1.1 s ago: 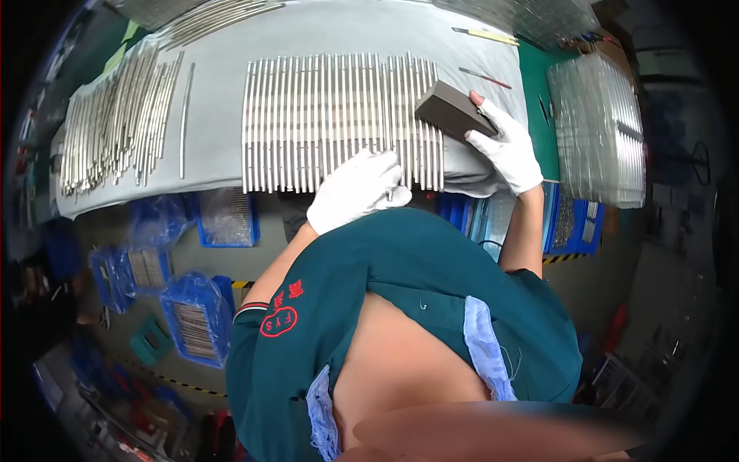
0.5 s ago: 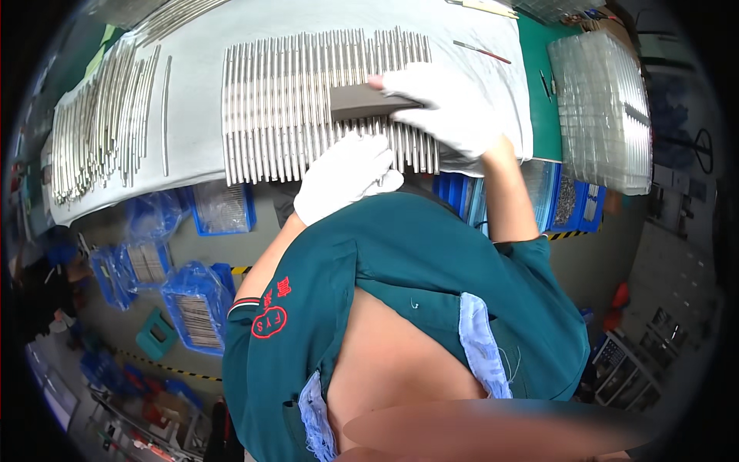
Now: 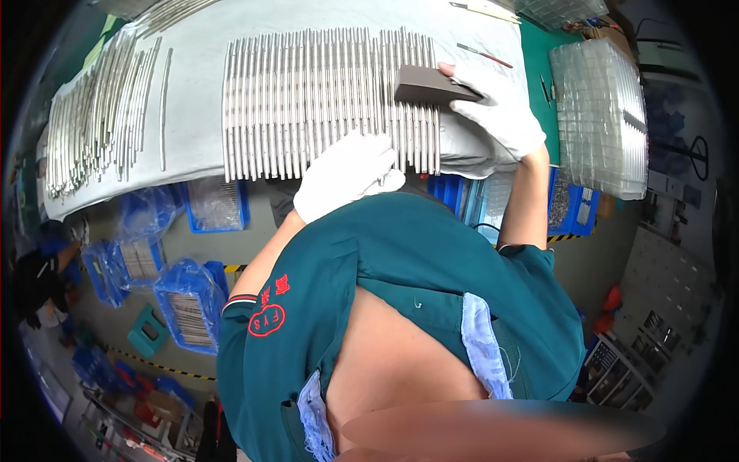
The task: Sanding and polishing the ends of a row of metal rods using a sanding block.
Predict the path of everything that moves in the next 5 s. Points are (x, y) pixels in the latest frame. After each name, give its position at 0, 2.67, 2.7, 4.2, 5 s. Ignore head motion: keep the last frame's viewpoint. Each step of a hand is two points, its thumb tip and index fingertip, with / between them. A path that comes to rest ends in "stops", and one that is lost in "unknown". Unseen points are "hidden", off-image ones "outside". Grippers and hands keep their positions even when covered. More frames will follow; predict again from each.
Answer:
dark gray sanding block: (434, 88) (492, 95) stops
single metal rod: hidden (548, 99) (547, 98) (545, 120) (545, 120)
row of metal rods: (330, 104) (330, 104) (330, 104) (340, 91) (339, 90)
left hand: (395, 174)/(380, 169) (319, 130)/(321, 112) (312, 129)/(314, 111) (276, 78)/(258, 82) (296, 65)/(266, 62)
right hand: (456, 104)/(440, 66) (561, 134)/(550, 107) (561, 137)/(548, 107) (426, 48)/(417, 22) (394, 72)/(388, 30)

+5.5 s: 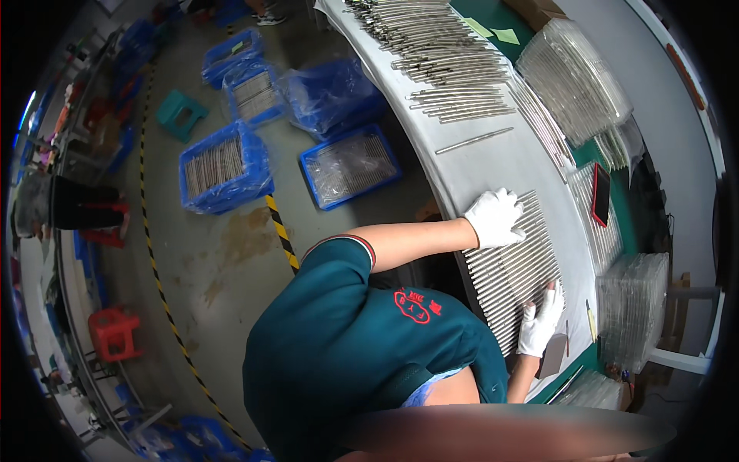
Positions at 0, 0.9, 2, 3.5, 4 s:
dark gray sanding block: (553, 355) (579, 355) (600, 387) (585, 357) (585, 356)
left hand: (520, 235)/(512, 210) (500, 191)/(506, 188) (513, 189)/(508, 192) stops
right hand: (527, 300)/(552, 282) (563, 357)/(591, 354) (602, 403)/(607, 391) (588, 360)/(589, 366) (588, 357)/(589, 364)

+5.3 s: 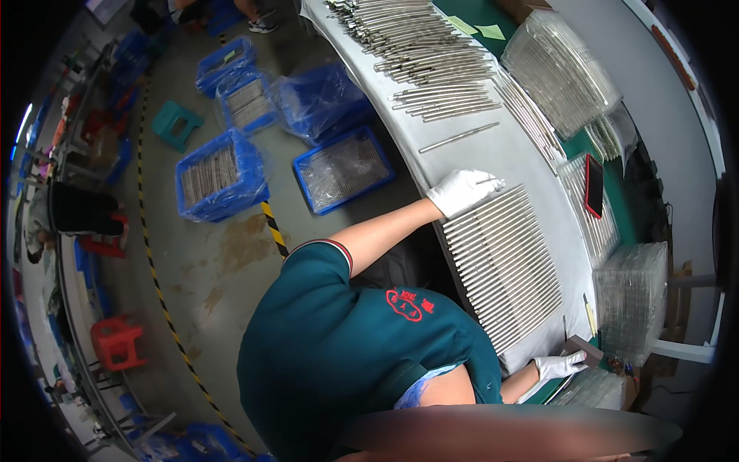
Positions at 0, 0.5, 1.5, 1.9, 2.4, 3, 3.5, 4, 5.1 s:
dark gray sanding block: (583, 351) (583, 349) (581, 347) (582, 345) (573, 350) (574, 344) (587, 334) (584, 337) (584, 329)
left hand: (495, 185)/(497, 185) (497, 185)/(501, 186) (497, 185)/(500, 185) (495, 184)/(498, 184) (472, 176)/(480, 178) (468, 158)/(472, 161) (469, 160)/(474, 163) (497, 214)/(494, 185) (461, 320)/(496, 280)
right hand: (587, 354)/(590, 357) (587, 351)/(590, 356) (585, 350)/(590, 353) (585, 349)/(589, 352) (575, 344)/(580, 358) (576, 353)/(581, 350) (597, 345)/(596, 330) (586, 346)/(587, 336) (586, 334)/(589, 329)

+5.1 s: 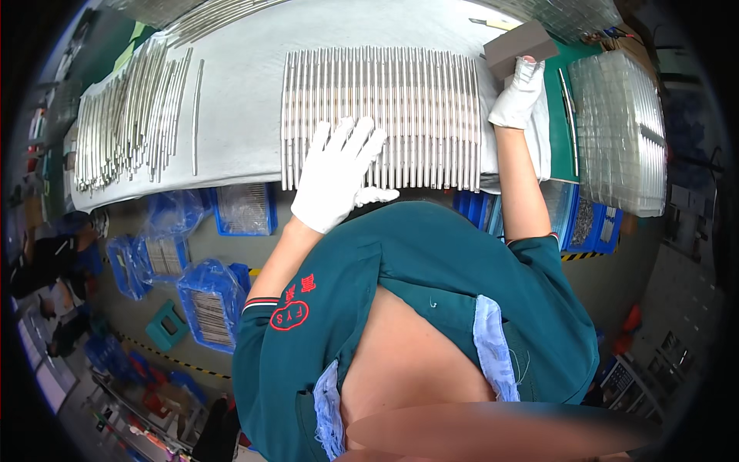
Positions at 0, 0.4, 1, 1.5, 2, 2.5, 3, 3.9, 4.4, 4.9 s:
dark gray sanding block: (520, 49) (493, 48) (414, 86) (363, 81) (341, 81) (348, 82) (370, 69) (517, 42) (551, 54) (496, 48)
left hand: (395, 196)/(375, 130) (339, 186)/(340, 138) (360, 194)/(351, 151) (378, 186)/(361, 154) (379, 181)/(359, 151) (379, 181)/(355, 152) (381, 179)/(361, 153) (370, 192)/(349, 151) (309, 122)/(289, 105) (358, 121)/(342, 101)
right hand: (526, 52)/(527, 41) (476, 55)/(502, 33) (424, 119)/(409, 85) (380, 100)/(354, 81) (358, 100)/(334, 81) (366, 102)/(338, 81) (386, 90)/(361, 71) (498, 61)/(526, 42) (537, 63)/(553, 59) (480, 64)/(509, 41)

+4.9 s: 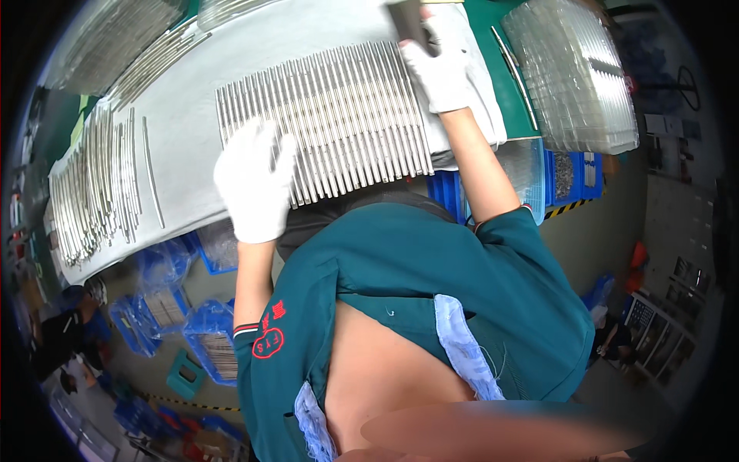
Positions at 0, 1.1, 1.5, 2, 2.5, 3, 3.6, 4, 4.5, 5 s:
dark gray sanding block: (411, 23) (425, 41) (376, 96) (423, 82) (472, 39) (444, 25) (434, 67) (419, 82) (447, 80) (471, 48)
left hand: (290, 139)/(269, 125) (396, 173)/(406, 141) (402, 175)/(406, 146) (396, 175)/(407, 144) (403, 180)/(409, 142) (410, 182)/(407, 136) (407, 168)/(415, 136) (409, 172)/(417, 137) (415, 173)/(420, 140) (422, 179)/(420, 140)
right hand: (400, 44)/(423, 11) (429, 66)/(441, 31) (403, 102)/(384, 71) (435, 94)/(415, 66) (481, 52)/(477, 33) (461, 24)/(448, 16) (448, 87)/(445, 49) (435, 94)/(416, 62) (458, 98)/(444, 63) (483, 72)/(489, 37)

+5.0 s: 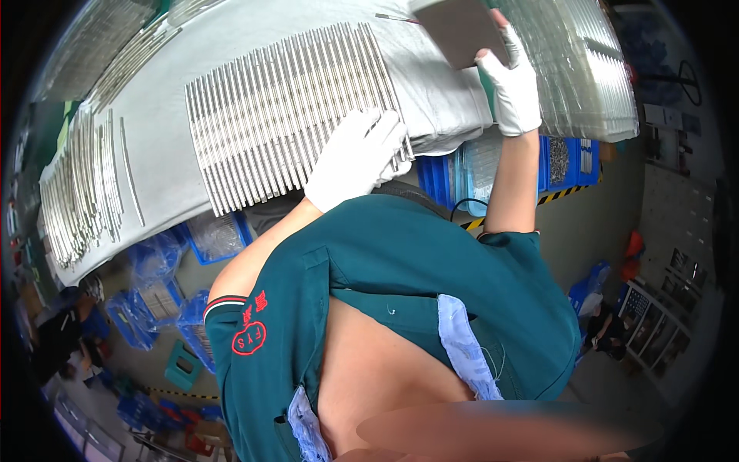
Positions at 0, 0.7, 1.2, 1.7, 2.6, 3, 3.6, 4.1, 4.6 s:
dark gray sanding block: (461, 29) (430, 32) (381, 84) (434, 50) (440, 72) (436, 67) (405, 80) (498, 43) (537, 93)
left hand: (405, 167)/(403, 126) (397, 153)/(403, 122) (393, 163)/(405, 130) (397, 164)/(404, 132) (410, 157)/(413, 135) (408, 154)/(412, 131) (415, 163)/(419, 143) (417, 165)/(418, 132) (382, 153)/(383, 135)
right hand: (472, 54)/(482, 18) (451, 53)/(441, 27) (412, 88)/(391, 58) (456, 67)/(456, 30) (458, 86)/(456, 46) (455, 83)/(452, 45) (427, 93)/(410, 60) (499, 62)/(521, 32) (544, 97)/(573, 71)

